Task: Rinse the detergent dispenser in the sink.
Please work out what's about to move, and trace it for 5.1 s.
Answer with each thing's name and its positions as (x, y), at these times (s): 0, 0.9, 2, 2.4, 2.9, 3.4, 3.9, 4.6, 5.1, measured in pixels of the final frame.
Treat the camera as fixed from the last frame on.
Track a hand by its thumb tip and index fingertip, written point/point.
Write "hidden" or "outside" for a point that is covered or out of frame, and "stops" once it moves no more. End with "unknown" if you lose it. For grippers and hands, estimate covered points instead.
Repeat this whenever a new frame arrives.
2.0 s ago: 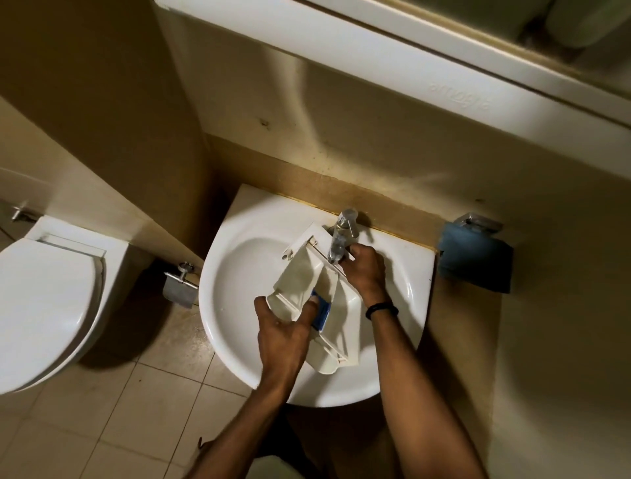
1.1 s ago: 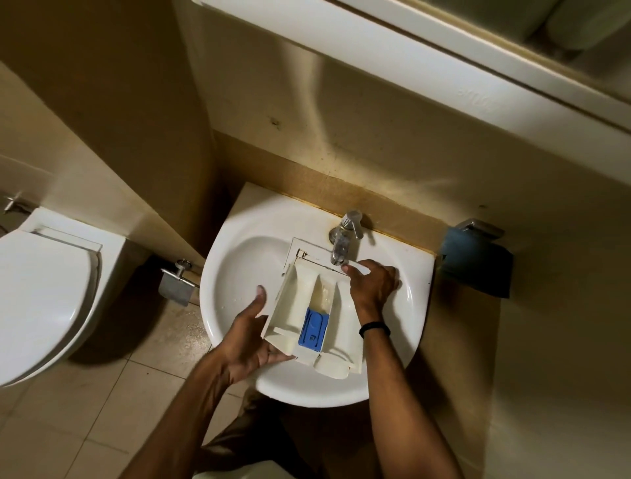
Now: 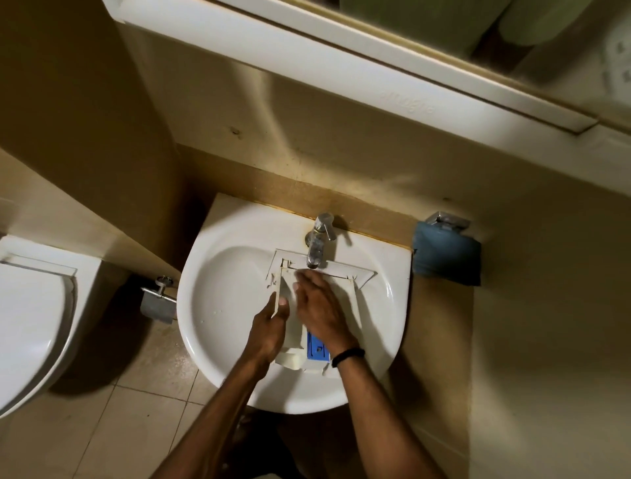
white detergent dispenser drawer with blue insert: (315, 312) (325, 318) (317, 324) (303, 324) (302, 314) (290, 312) (296, 305) (290, 314) (278, 310)
left hand: (283, 295)/(286, 289) (297, 285)/(301, 290) (294, 290)/(288, 291) (283, 287)/(280, 288) (278, 278)/(274, 272) (269, 281)/(263, 268) (270, 276)/(262, 261) (260, 288)/(256, 285) (247, 317)/(246, 320)
right hand: (306, 284)/(305, 277) (330, 282)/(329, 270) (311, 262)/(316, 267) (311, 267)/(311, 264) (307, 260)/(316, 269) (312, 285)/(335, 288) (306, 262)/(322, 273) (303, 270)/(320, 285) (321, 258)/(324, 283)

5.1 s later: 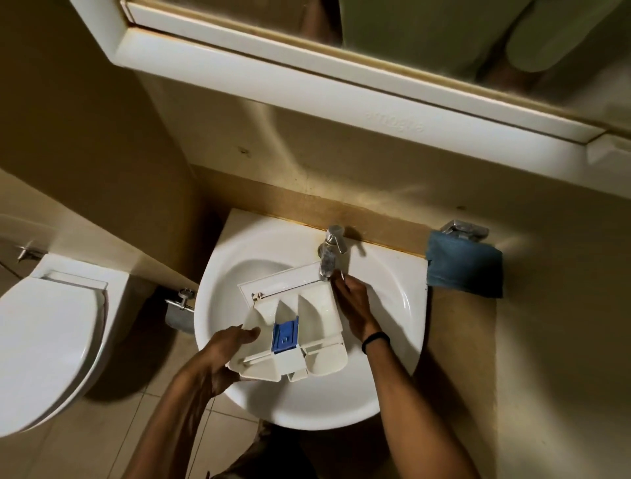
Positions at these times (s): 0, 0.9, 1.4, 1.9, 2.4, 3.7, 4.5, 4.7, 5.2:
white detergent dispenser drawer with blue insert: (291, 324) (301, 350) (299, 345) (305, 346) (304, 345) (314, 337) (316, 342) (307, 342) (304, 332)
left hand: (260, 332)/(259, 335) (310, 264)/(308, 281) (305, 262)/(302, 282) (308, 267)/(301, 265) (309, 268)/(311, 270) (304, 259)/(295, 276) (297, 259)/(288, 279) (295, 259)/(286, 278) (289, 249)/(283, 269)
right hand: (333, 271)/(338, 296) (318, 277)/(326, 285) (331, 282)/(323, 276) (324, 276)/(323, 276) (330, 282)/(328, 279) (330, 283)/(332, 286) (324, 281)/(328, 286) (318, 283)/(324, 285) (332, 282)/(333, 279)

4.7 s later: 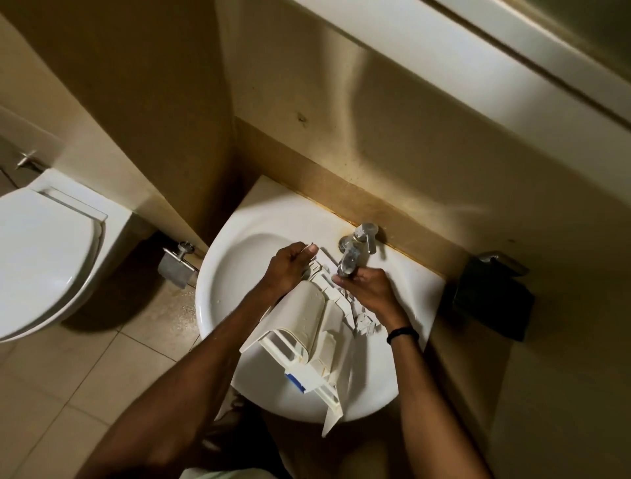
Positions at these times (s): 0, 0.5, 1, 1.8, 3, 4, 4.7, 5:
white detergent dispenser drawer with blue insert: (309, 335) (307, 324) (305, 317) (319, 342) (317, 342) (334, 339) (329, 335) (335, 335)
left hand: (316, 248)/(303, 265) (314, 236)/(303, 255) (273, 246)/(277, 263) (330, 275)/(322, 283) (317, 259)/(314, 290) (286, 266)/(297, 272) (319, 251)/(316, 260) (319, 246)/(312, 261)
right hand: (333, 278)/(337, 281) (346, 280)/(347, 277) (357, 272)/(355, 281) (355, 266)/(349, 271) (343, 276)/(348, 276) (341, 276)/(339, 289) (335, 284)/(351, 294) (336, 278)/(350, 289)

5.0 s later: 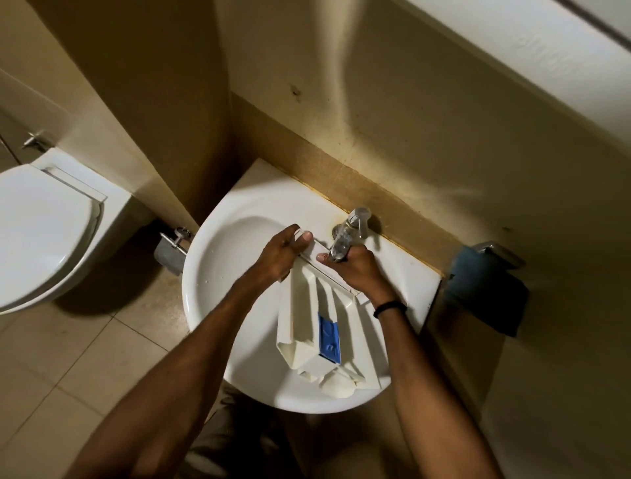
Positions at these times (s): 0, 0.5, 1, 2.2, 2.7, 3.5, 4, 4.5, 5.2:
white detergent dispenser drawer with blue insert: (322, 319) (312, 304) (307, 313) (324, 284) (325, 283) (324, 281) (324, 283) stops
left hand: (310, 227)/(303, 243) (289, 214)/(282, 237) (289, 228)/(276, 227) (286, 248)/(280, 237) (290, 247)/(283, 231) stops
right hand: (327, 263)/(341, 274) (350, 275)/(353, 279) (345, 297)/(344, 295) (380, 249)/(374, 255) (370, 248)/(365, 249) (365, 252)/(364, 248) (367, 257)/(366, 249) (352, 269)/(358, 253) (362, 262)/(365, 251)

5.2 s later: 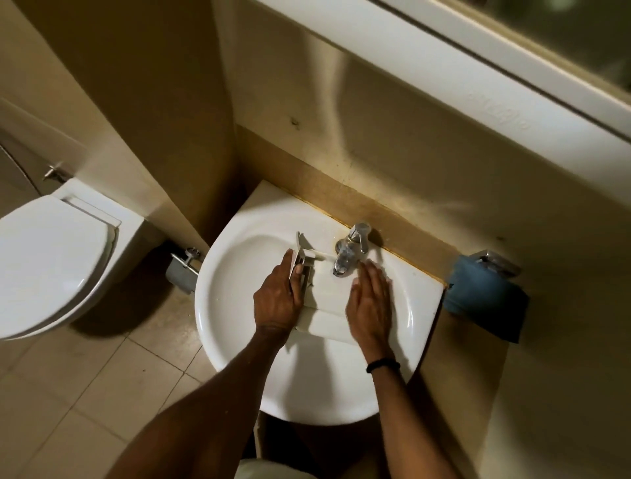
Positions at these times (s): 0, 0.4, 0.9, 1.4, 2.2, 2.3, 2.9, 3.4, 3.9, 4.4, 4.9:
right hand: (365, 274)/(367, 262) (368, 273)/(375, 263) (336, 290)/(362, 277) (322, 321)/(337, 297) (318, 337)/(336, 311) (305, 340)/(325, 314) (367, 362)/(352, 358) (359, 317)/(338, 320) (315, 323)/(311, 327) (358, 268)/(353, 264) (336, 311)/(353, 283)

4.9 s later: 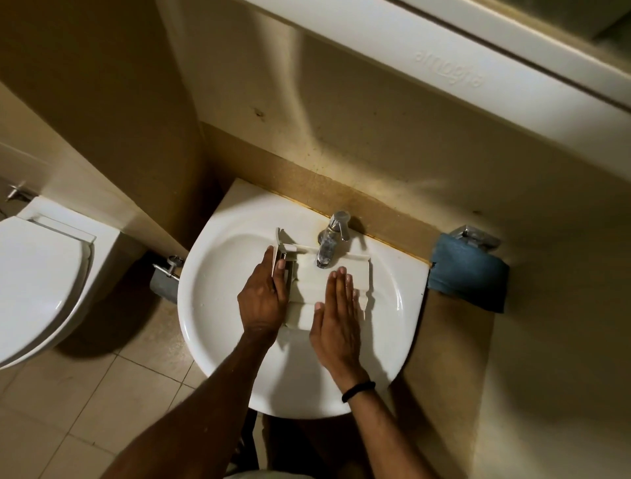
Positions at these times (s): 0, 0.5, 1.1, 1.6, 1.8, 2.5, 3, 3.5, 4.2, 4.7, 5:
white detergent dispenser drawer with blue insert: (320, 291) (323, 292) (323, 291) (323, 294) (322, 293) (321, 293) (316, 303) (293, 366) (299, 309) (319, 300) (318, 304)
left hand: (278, 259)/(271, 246) (280, 259)/(271, 244) (278, 260)/(271, 243) (279, 261)/(273, 244) (278, 260)/(273, 244) (280, 263)/(272, 245) (264, 297)/(270, 310) (292, 292)/(278, 301) (284, 256)/(277, 263) (291, 239)/(287, 254) (304, 229)/(295, 246)
right hand: (325, 305)/(339, 275) (318, 306)/(339, 283) (309, 334)/(329, 308) (374, 313)/(363, 326) (339, 311)/(324, 320) (334, 313)/(333, 328) (387, 347)/(386, 350) (338, 290)/(335, 289) (348, 259)/(362, 257) (349, 262)/(375, 261) (330, 268)/(347, 259)

